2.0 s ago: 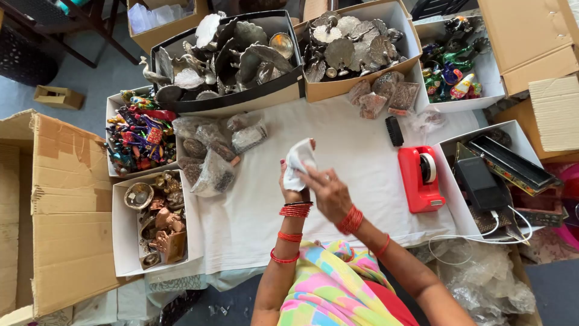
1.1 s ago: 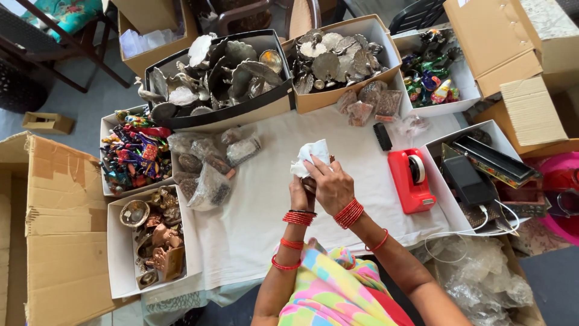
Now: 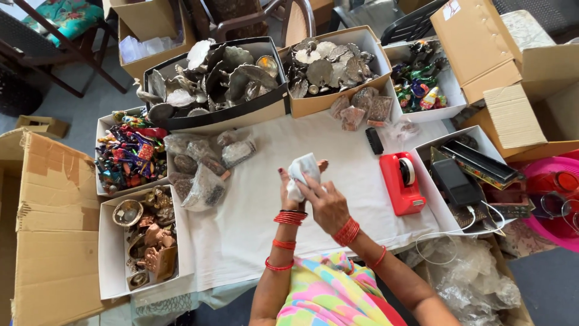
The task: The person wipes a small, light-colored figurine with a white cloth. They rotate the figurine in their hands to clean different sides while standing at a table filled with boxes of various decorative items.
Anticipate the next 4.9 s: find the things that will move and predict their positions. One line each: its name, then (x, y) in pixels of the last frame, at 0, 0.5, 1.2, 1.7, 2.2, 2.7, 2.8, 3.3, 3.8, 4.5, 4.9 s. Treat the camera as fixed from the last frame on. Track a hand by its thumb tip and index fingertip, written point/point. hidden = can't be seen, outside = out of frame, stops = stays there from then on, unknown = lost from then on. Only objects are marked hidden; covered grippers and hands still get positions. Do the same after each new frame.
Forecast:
small copper-colored figurine: (310, 177) (311, 180) (306, 179) (298, 174) (297, 170) (295, 169) (296, 171) (294, 170) (294, 171) (293, 168) (300, 177)
white cloth: (303, 174) (305, 178) (307, 182) (302, 179) (300, 180) (298, 182) (302, 173) (298, 181) (300, 175) (297, 178) (307, 162)
left hand: (277, 169)/(313, 159) (278, 169)/(316, 164) (281, 170)/(300, 177) (275, 170)/(290, 174) (275, 173)/(290, 173) (274, 171)/(289, 169) (276, 171)/(289, 172) (276, 172)/(291, 169) (276, 173)/(288, 172) (275, 172)/(286, 172) (284, 170)/(291, 173)
right hand: (314, 195)/(299, 181) (316, 199)/(301, 183) (316, 205)/(303, 189) (311, 200)/(300, 184) (308, 204)/(298, 184) (308, 207)/(296, 183) (312, 196)/(301, 173) (308, 206)/(298, 183) (306, 202)/(298, 178) (307, 202)/(296, 180) (314, 189)/(304, 164)

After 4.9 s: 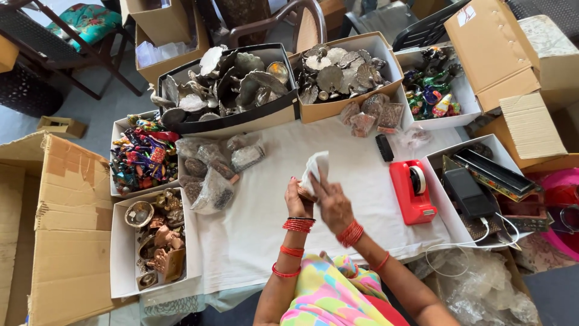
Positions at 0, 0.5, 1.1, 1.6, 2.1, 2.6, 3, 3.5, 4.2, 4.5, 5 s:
white cloth: (315, 171) (320, 164) (322, 163) (320, 160) (319, 167) (312, 184) (312, 194) (308, 187) (313, 197) (312, 181) (313, 182)
right hand: (321, 199)/(312, 173) (328, 188)/(319, 161) (327, 189)/(319, 163) (328, 184)/(320, 155) (328, 189)/(314, 166) (320, 207)/(309, 184) (317, 221)/(309, 198) (318, 206)/(304, 188) (319, 223)/(308, 202) (321, 201)/(306, 179) (322, 203)/(310, 178)

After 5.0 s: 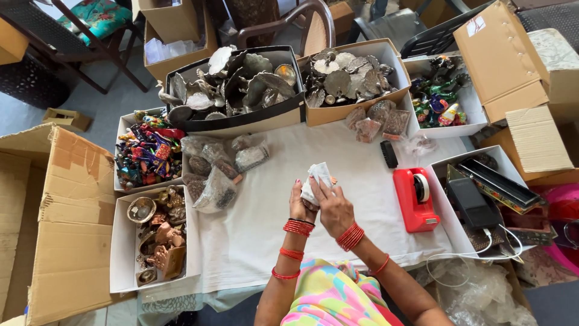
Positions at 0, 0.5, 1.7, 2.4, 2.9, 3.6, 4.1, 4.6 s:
small copper-colored figurine: (317, 190) (316, 190) (317, 186) (311, 184) (315, 184) (312, 184) stops
white cloth: (316, 181) (317, 182) (312, 182) (310, 185) (310, 187) (311, 197) stops
right hand: (325, 202)/(313, 178) (326, 204)/(315, 180) (321, 200)/(308, 177) (319, 212)/(307, 187) (318, 209)/(304, 187) (317, 222)/(308, 200) (315, 222)/(307, 200) (314, 220)/(304, 198)

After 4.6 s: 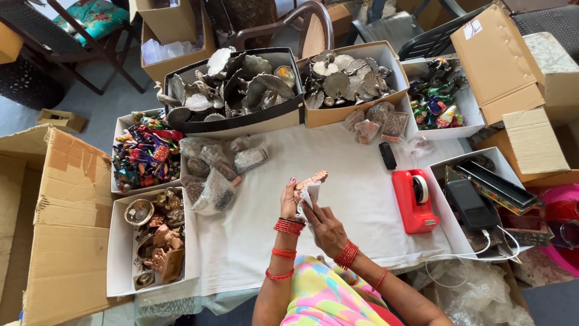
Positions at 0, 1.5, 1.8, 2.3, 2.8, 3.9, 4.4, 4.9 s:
small copper-colored figurine: (309, 182) (314, 187) (320, 192) (320, 192) (315, 189) (311, 184) stops
left hand: (293, 178)/(309, 178) (292, 181)/(300, 185) (294, 184)/(314, 180) (299, 185)/(325, 183) (295, 184)/(320, 181) (290, 181)/(298, 183) stops
right hand: (313, 223)/(304, 200) (311, 220)/(302, 200) (317, 212)/(302, 188) (318, 213)/(303, 189) (314, 220)/(301, 198) (314, 219)/(304, 196) (314, 227)/(304, 204) (317, 227)/(306, 202)

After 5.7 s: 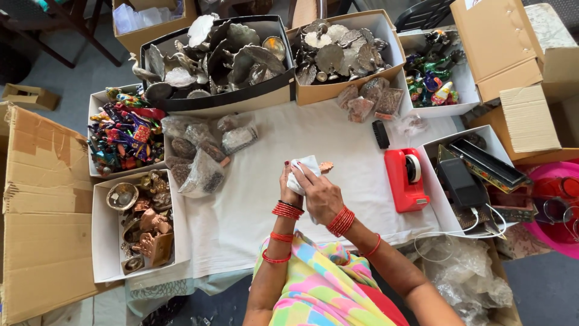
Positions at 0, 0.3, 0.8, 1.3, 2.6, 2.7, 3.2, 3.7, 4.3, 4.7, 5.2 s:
small copper-colored figurine: (313, 171) (304, 167) (303, 170) (305, 174) (301, 174) (303, 176) (305, 180) (303, 175) (301, 172) (299, 174) (295, 171)
white cloth: (303, 173) (304, 181) (298, 184) (295, 180) (298, 185) (299, 182) (301, 186) (299, 188) (304, 186) (304, 177) (305, 174)
left hand: (285, 163)/(299, 162) (278, 160)/(286, 164) (273, 164)/(282, 168) (278, 168)/(283, 169) (280, 165)/(284, 168) (283, 166)/(285, 168) (285, 166)/(287, 171) (284, 160)/(286, 165) (278, 161)/(283, 166) (278, 163)/(289, 164) (274, 162)/(281, 164)
right hand: (309, 190)/(294, 166) (308, 209)/(297, 185) (303, 212)/(293, 186) (304, 205)/(291, 178) (305, 211)/(295, 184) (306, 203)/(297, 176) (306, 212)/(299, 180) (304, 214)/(295, 185) (305, 211)/(300, 181) (307, 190)/(309, 162) (308, 199)/(307, 165)

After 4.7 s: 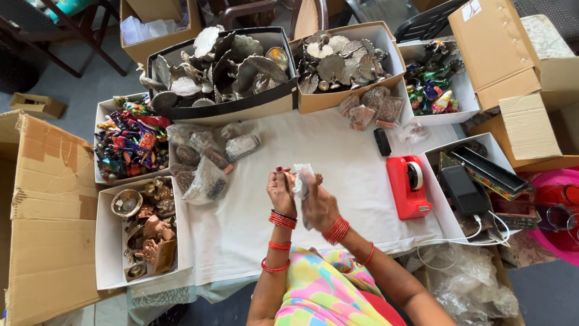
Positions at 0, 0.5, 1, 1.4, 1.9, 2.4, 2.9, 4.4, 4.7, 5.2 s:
small copper-colored figurine: (298, 180) (294, 178) (292, 180) (292, 180) (297, 182) (302, 185) (304, 187) (299, 178) (304, 179) (310, 182)
white cloth: (303, 183) (303, 181) (303, 184) (303, 184) (307, 184) (313, 188) (314, 189) (303, 194) (304, 185) (306, 187)
left hand: (277, 170)/(287, 171) (273, 169)/(280, 171) (271, 172)/(280, 172) (273, 173)/(280, 173) (279, 174)/(286, 174) (288, 175)/(292, 175) (291, 176)/(295, 177) (278, 178)/(287, 180) (286, 178)/(292, 179) (289, 178)/(295, 175)
right hand: (306, 196)/(307, 169) (307, 205)/(305, 172) (308, 209)/(306, 176) (301, 210)/(306, 177) (309, 203)/(313, 170) (320, 194)/(318, 161) (322, 190)/(316, 162) (307, 217)/(305, 187) (311, 201)/(302, 170) (315, 205)/(302, 174)

